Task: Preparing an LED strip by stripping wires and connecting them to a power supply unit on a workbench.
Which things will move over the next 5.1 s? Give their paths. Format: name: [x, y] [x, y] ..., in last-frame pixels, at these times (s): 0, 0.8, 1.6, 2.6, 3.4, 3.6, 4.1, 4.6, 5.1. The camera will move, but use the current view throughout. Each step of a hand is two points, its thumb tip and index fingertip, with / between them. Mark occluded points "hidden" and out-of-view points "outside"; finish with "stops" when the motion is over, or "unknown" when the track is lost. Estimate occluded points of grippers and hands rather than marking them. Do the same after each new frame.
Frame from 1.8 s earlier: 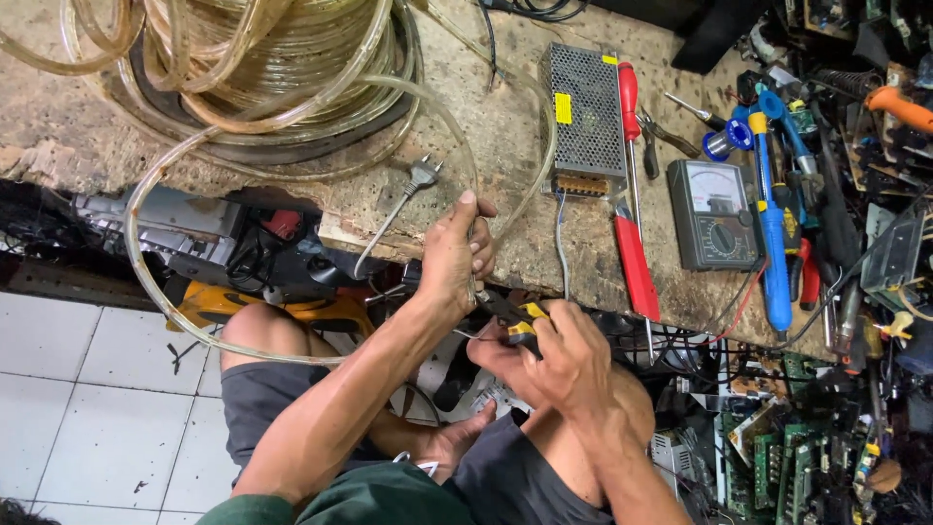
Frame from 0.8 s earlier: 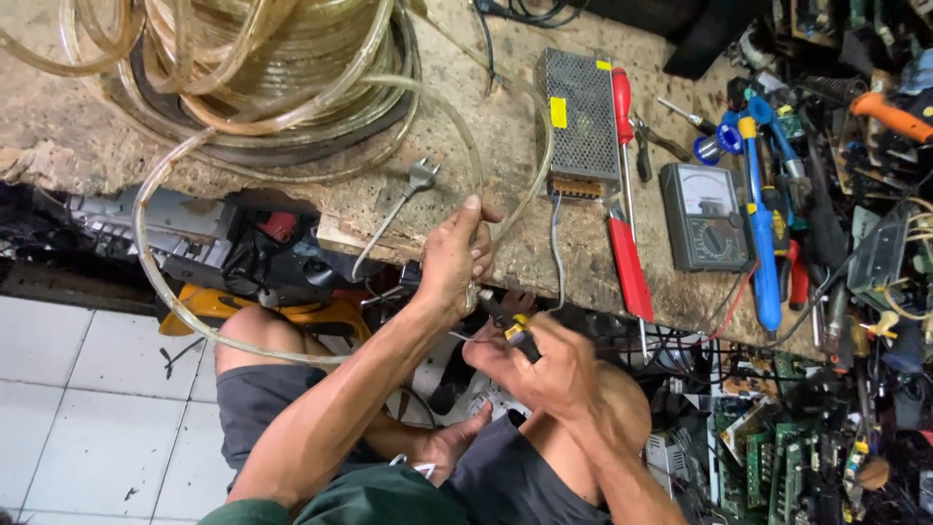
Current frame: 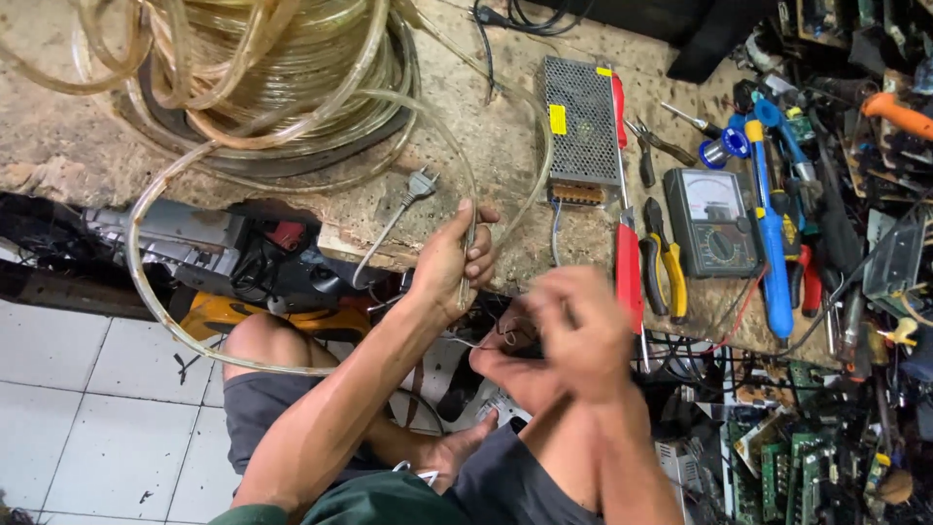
clear LED rope light: [472, 226] [473, 228] [487, 217] [490, 229] [491, 229] [493, 229] [495, 229] [503, 226] [512, 219]
left hand: [463, 201]/[493, 216] [465, 200]/[496, 217] [491, 264]/[499, 256] [487, 269]/[503, 259] [489, 270]/[504, 265] [488, 269]/[503, 267] [492, 272]/[507, 271] [509, 273]/[515, 271] [525, 266]/[531, 261]
right hand: [528, 291]/[532, 295] [473, 301]/[475, 291] [506, 277]/[502, 283] [503, 278]/[498, 273] [503, 281]/[499, 280] [500, 287]/[495, 287] [490, 297]/[498, 291] [500, 306]/[503, 307] [504, 300]/[497, 303]

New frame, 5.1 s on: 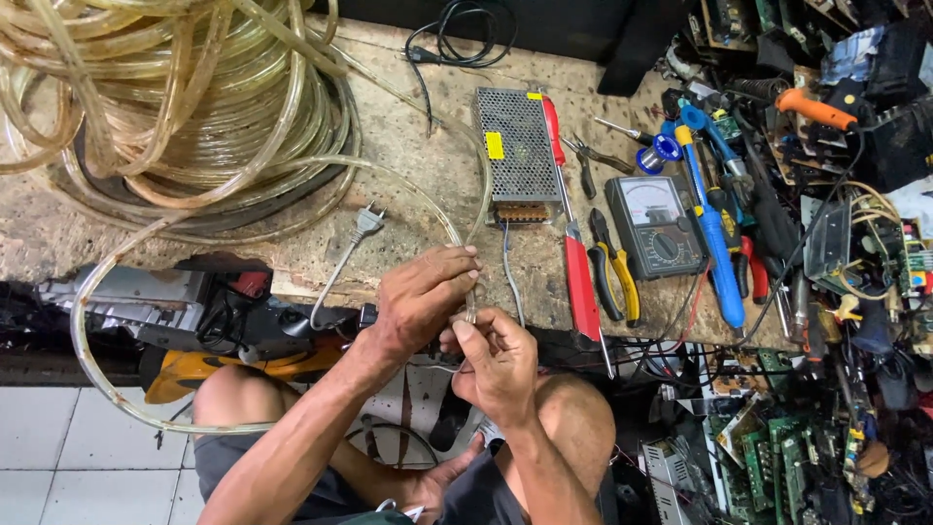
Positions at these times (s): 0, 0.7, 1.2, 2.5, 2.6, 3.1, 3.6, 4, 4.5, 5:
right hand: [459, 323]/[455, 327] [466, 323]/[450, 325] [458, 322]/[442, 326] [475, 298]/[472, 294] [476, 296]/[473, 294] [475, 296]/[477, 297] [475, 303]/[477, 304] [478, 300]/[479, 301] [484, 291]/[483, 294] [611, 289]/[618, 284]

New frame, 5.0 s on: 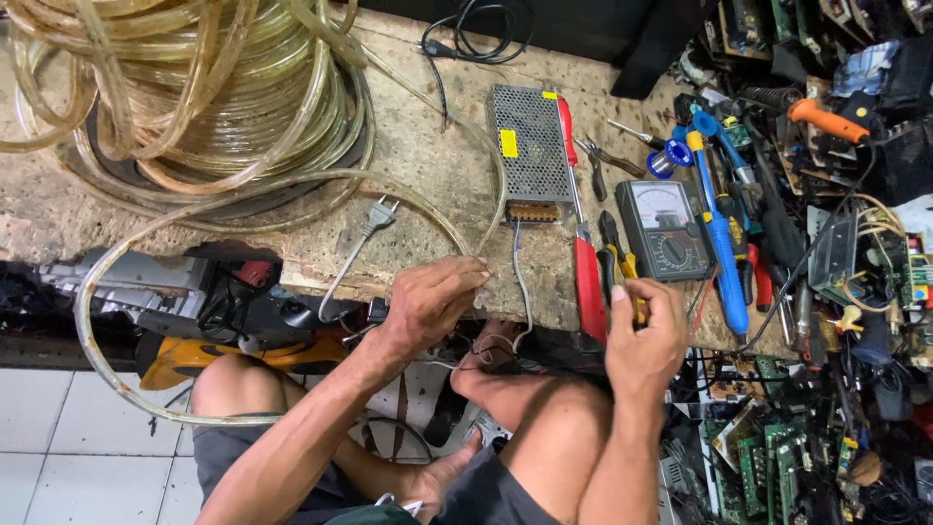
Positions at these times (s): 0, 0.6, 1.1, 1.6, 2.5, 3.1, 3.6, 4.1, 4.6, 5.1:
clear LED rope light: [465, 251] [471, 250] [466, 254] [467, 282] [462, 286] [465, 288] [460, 296] [457, 304] stops
yellow and black cutting pliers: [618, 262] [620, 268] [643, 354] [559, 306] [511, 334] [509, 332] [513, 341] [503, 338] [505, 330] [504, 340]
left hand: [479, 287]/[483, 284] [482, 284]/[494, 282] [494, 296]/[499, 283] [490, 299]/[502, 287] [486, 289]/[488, 274] [488, 290]/[490, 280] [483, 296]/[486, 287] [477, 298]/[482, 287] [479, 306]/[486, 294] [476, 308]/[486, 297]
right hand: [618, 293]/[626, 288] [603, 287]/[617, 285] [601, 351]/[609, 343] [504, 328]/[507, 323] [476, 351]/[493, 317] [480, 342]/[485, 321] [481, 340]/[490, 334] [472, 336]/[482, 319] [478, 340]/[491, 307] [478, 341]/[490, 333]

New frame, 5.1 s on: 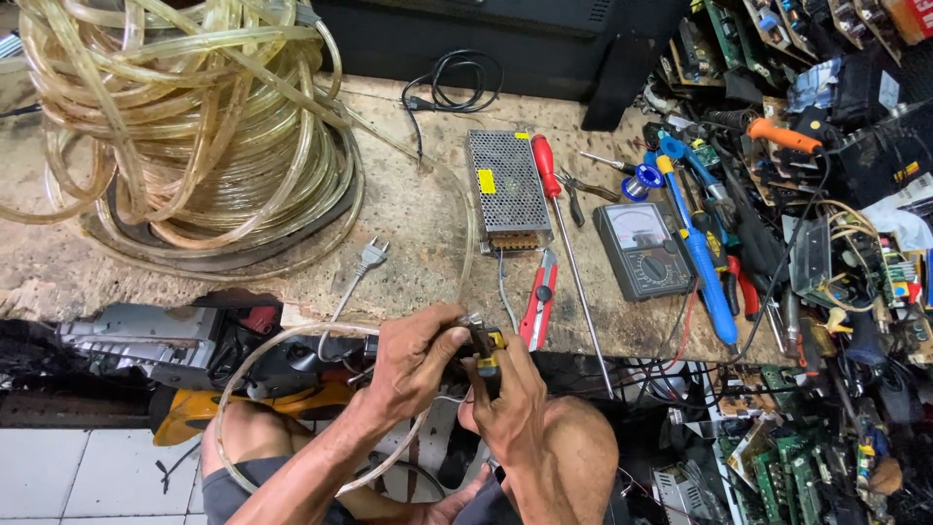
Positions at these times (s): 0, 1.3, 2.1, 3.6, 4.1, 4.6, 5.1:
yellow and black cutting pliers: [487, 359] [489, 358] [491, 366] [490, 372] [476, 378] [486, 360] [491, 351]
left hand: [459, 331]/[470, 321] [461, 354]/[473, 343] [467, 328]/[470, 320] [468, 333]/[477, 332] [461, 328]/[471, 332] [464, 322]/[468, 327] [466, 320]/[469, 323]
right hand: [467, 365]/[480, 357] [467, 364]/[478, 353] [465, 378]/[488, 345] [469, 375]/[468, 371] [467, 399]/[465, 421] [467, 373]/[492, 332] [469, 371]/[489, 340]

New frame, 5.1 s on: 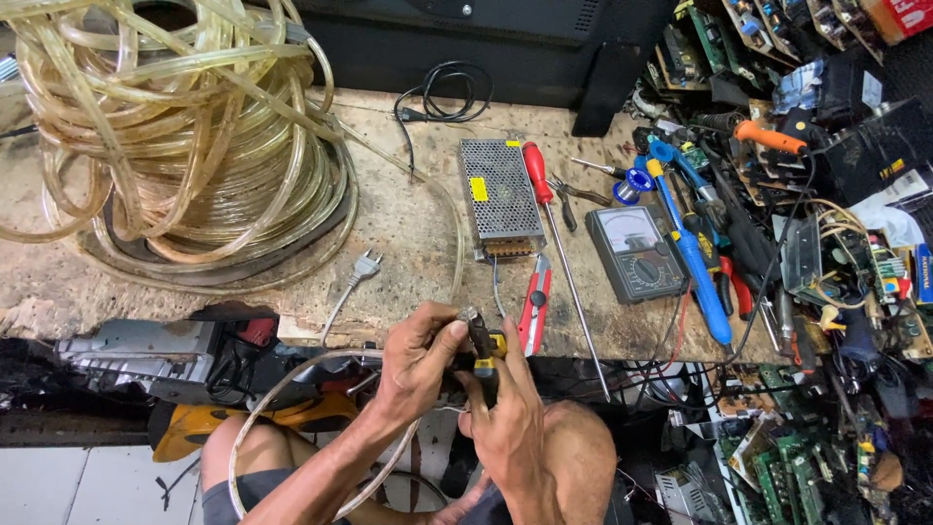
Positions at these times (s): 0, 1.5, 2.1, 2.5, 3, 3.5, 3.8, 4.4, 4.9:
clear LED rope light: [443, 334] [447, 335] [450, 335] [448, 335] [449, 335] [449, 338] [449, 339] [450, 346] [444, 355]
yellow and black cutting pliers: [485, 356] [486, 358] [488, 357] [491, 355] [489, 359] [487, 364] [489, 358] [514, 351] [487, 369]
left hand: [459, 326]/[462, 329] [464, 327]/[465, 332] [467, 325]/[469, 334] [470, 330]/[467, 336] [470, 329]/[467, 339] [470, 331]/[464, 343] [470, 331]/[469, 339] [472, 338]/[477, 353] [488, 364]/[455, 372]
right hand: [464, 377]/[484, 345] [466, 367]/[469, 344] [465, 366]/[479, 331] [467, 363]/[480, 335] [468, 362]/[479, 340] [469, 363]/[474, 382] [469, 358]/[475, 353] [499, 378]/[517, 340] [466, 371]/[465, 359]

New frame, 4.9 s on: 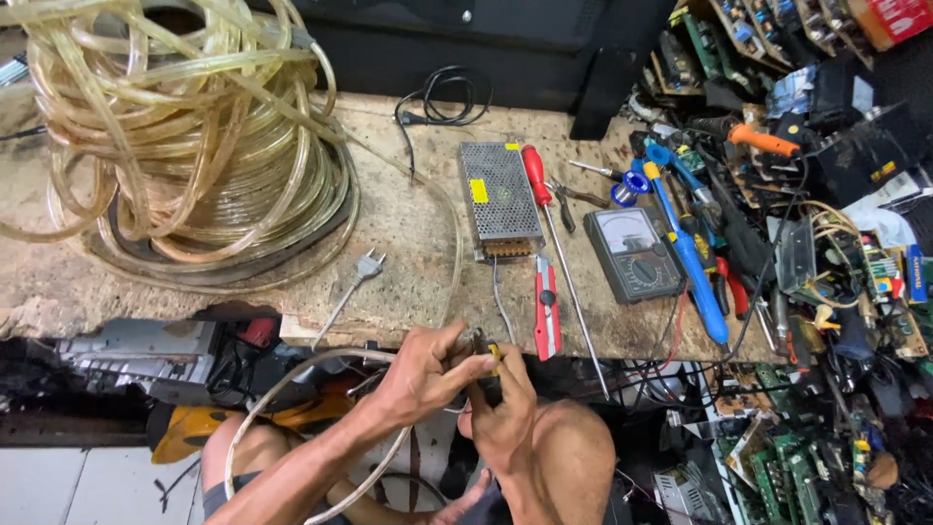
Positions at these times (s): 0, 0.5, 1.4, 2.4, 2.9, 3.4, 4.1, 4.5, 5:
clear LED rope light: [446, 353] [442, 349] [438, 331] [451, 330] [445, 348] [440, 345] [449, 332] stops
yellow and black cutting pliers: [488, 367] [483, 367] [536, 346] [516, 333] [496, 369] [490, 371] [500, 358] [497, 370] [513, 338]
left hand: [490, 362]/[457, 370] [485, 351]/[461, 355] [479, 330]/[454, 333] [485, 333]/[481, 332] [499, 365]/[460, 362] [490, 361]/[457, 362] [473, 328]/[480, 321] [469, 322]/[467, 343] [473, 323]/[474, 342]
right hand: [468, 369]/[467, 358] [460, 376]/[458, 367] [507, 356]/[508, 350] [505, 344]/[521, 313] [474, 376]/[469, 367] [461, 392]/[464, 399] [478, 366]/[475, 374] [487, 386]/[485, 397] [486, 364]/[507, 316]

